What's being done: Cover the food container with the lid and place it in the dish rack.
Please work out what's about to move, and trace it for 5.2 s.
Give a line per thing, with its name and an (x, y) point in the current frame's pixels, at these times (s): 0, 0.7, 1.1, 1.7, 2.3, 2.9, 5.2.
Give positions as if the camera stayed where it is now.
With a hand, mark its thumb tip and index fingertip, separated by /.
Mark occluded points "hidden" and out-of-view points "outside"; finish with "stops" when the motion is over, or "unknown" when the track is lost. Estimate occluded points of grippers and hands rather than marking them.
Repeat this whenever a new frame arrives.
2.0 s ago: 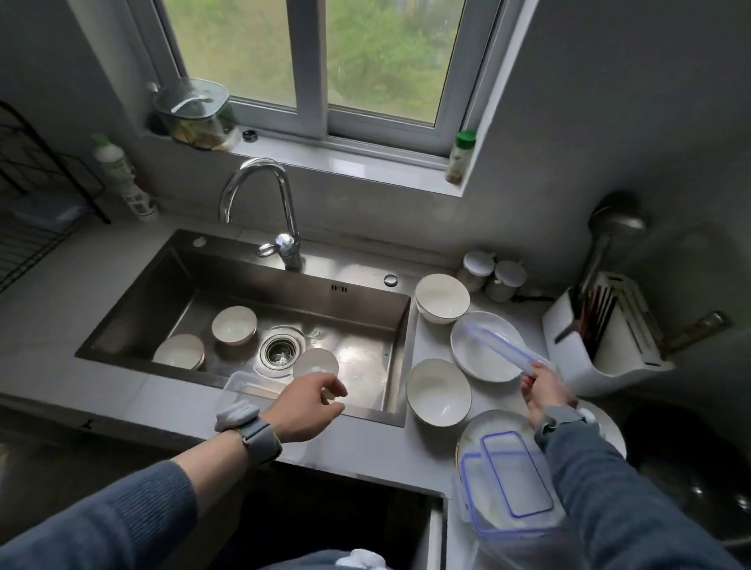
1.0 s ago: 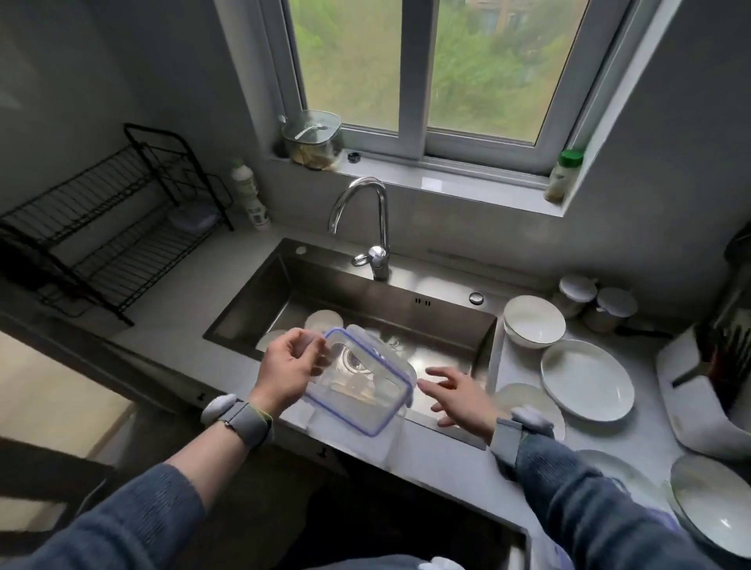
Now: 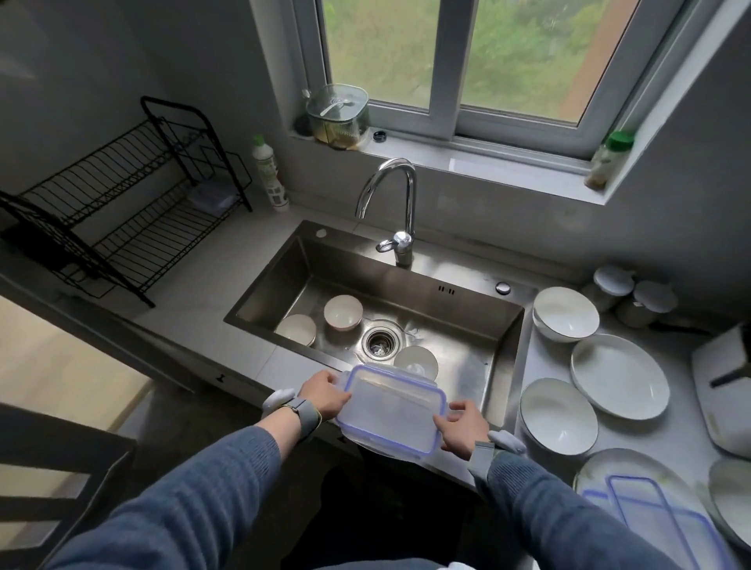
large clear lid with blue rim: (393, 410) (402, 420) (404, 421) (411, 425) (407, 421) (299, 300) (165, 202)
large clear food container: (391, 423) (404, 431) (408, 434) (416, 435) (407, 428) (275, 298) (167, 206)
left hand: (351, 396)/(336, 386) (359, 409)/(355, 418) (361, 408)/(348, 380) (375, 447)/(395, 375) (375, 457)/(392, 380) (276, 341)/(276, 271) (176, 233)/(183, 244)
right hand: (430, 416)/(449, 411) (443, 420)/(456, 440) (447, 418)/(462, 414) (429, 470)/(438, 383) (429, 464)/(435, 381) (315, 340)/(330, 299) (250, 257)/(251, 259)

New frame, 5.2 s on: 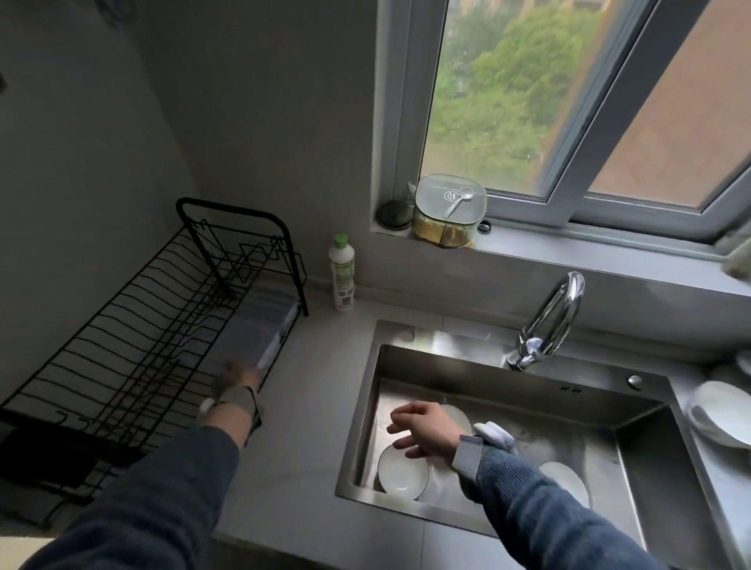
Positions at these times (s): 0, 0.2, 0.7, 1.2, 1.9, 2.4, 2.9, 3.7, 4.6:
left hand: (233, 369)/(236, 379) (251, 372)/(247, 381) (450, 498)/(451, 480) (595, 558)/(590, 536) outside outside outside outside outside
right hand: (395, 417)/(392, 418) (401, 423)/(400, 424) (499, 522)/(499, 524) outside outside outside outside outside outside

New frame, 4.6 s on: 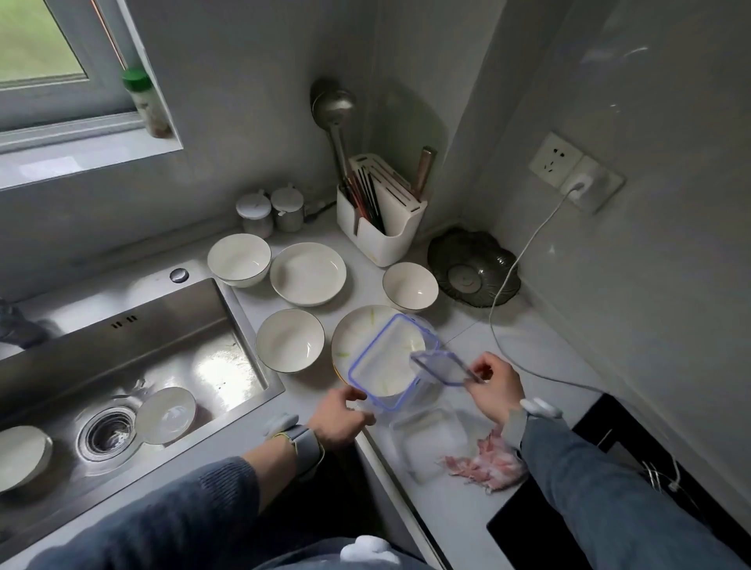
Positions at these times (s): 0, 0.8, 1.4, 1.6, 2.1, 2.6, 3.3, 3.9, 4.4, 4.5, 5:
small clear lid with blue rim: (446, 368) (430, 432) (426, 437) (422, 450) (418, 441) (418, 447) (419, 444) (412, 442) (402, 454) (391, 449) (266, 431)
small clear food container: (431, 442) (431, 442) (431, 442) (424, 460) (419, 453) (419, 458) (419, 456) (413, 452) (403, 461) (392, 456) (269, 440)
left hand: (373, 417)/(366, 399) (403, 449)/(387, 438) (399, 455)/(385, 438) (389, 457)/(382, 448) (385, 444)/(373, 428) (387, 446)/(377, 446) (385, 437)/(373, 454) (379, 432)/(363, 457) (345, 457)/(349, 456) (341, 455)/(346, 454) (263, 475)/(263, 396)
right hand: (467, 385)/(472, 381) (455, 466)/(447, 420) (452, 434)/(452, 405) (443, 440)/(451, 428) (440, 432)/(450, 419) (440, 441)/(452, 434) (443, 431)/(469, 464) (403, 467)/(425, 406) (407, 491)/(411, 435) (397, 484)/(403, 431) (283, 467)/(275, 389)

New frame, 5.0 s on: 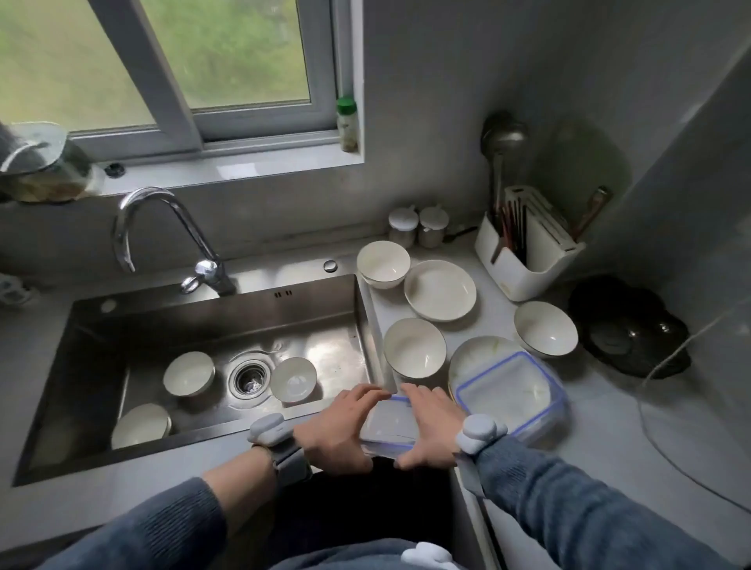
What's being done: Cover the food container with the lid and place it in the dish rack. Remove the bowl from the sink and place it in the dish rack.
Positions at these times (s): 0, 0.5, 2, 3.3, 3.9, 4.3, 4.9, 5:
small clear lid with blue rim: (390, 422) (246, 375) outside outside outside stops
small clear food container: (390, 431) (245, 382) outside outside outside stops
left hand: (379, 461)/(387, 390) (240, 411)/(227, 346) outside outside outside (104, 417)/(111, 402) (113, 435)/(121, 422) (115, 436)/(124, 425)
right hand: (395, 461)/(398, 388) (267, 408)/(257, 339) (32, 347)/(34, 311) (77, 360)/(82, 343) (134, 393)/(145, 376) (176, 422)/(188, 405) (178, 410)/(187, 383) (179, 407)/(190, 382)

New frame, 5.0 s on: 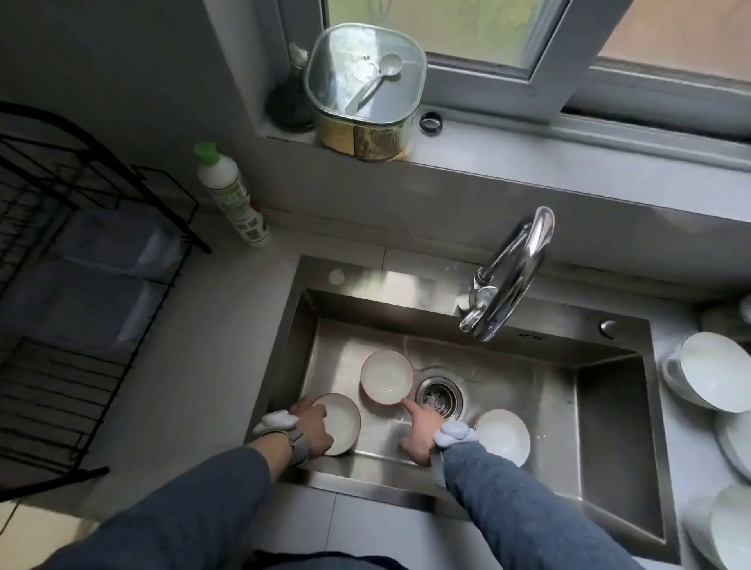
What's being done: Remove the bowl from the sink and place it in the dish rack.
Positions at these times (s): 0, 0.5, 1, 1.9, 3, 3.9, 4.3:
small white bowl with red rim: (334, 424) (334, 424) (342, 403) (344, 400) (121, 384) outside outside
small white bowl with red rim: (386, 377) (386, 377) (394, 383) (418, 396) (336, 359) (160, 210) (123, 207)
left hand: (327, 438)/(324, 415) (324, 436)/(317, 417) (310, 426)/(318, 415) (341, 414)/(326, 414) (101, 429)/(84, 421) outside outside
right hand: (404, 445)/(401, 400) (407, 432)/(398, 394) (406, 411)/(417, 400) (421, 415)/(432, 406) (341, 404)/(366, 393) (109, 252)/(169, 249) (56, 249)/(126, 247)

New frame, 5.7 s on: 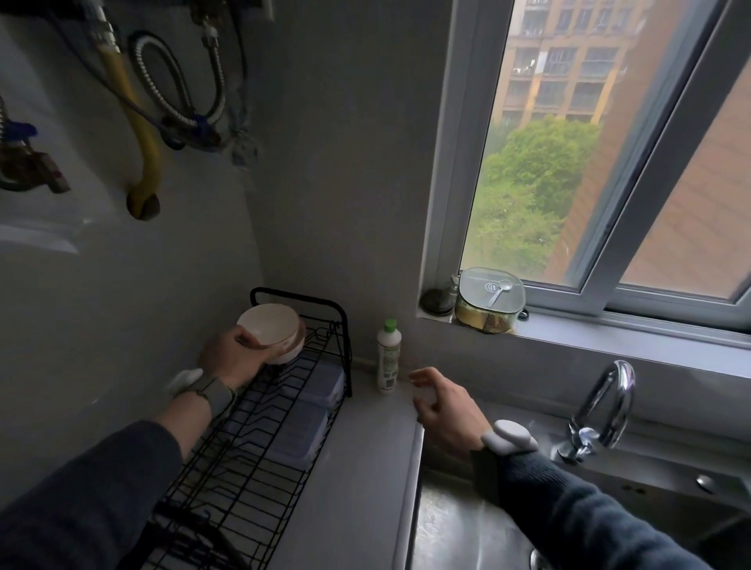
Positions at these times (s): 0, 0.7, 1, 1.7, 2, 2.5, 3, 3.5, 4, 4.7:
left hand: (290, 345)/(260, 351) (300, 352)/(268, 344) (294, 352)/(257, 332) (445, 466)/(443, 437) outside/(503, 556) outside outside outside outside outside
right hand: (417, 400)/(410, 380) (440, 447)/(433, 430) (438, 457)/(436, 439) (480, 542)/(479, 522) outside outside outside outside outside outside

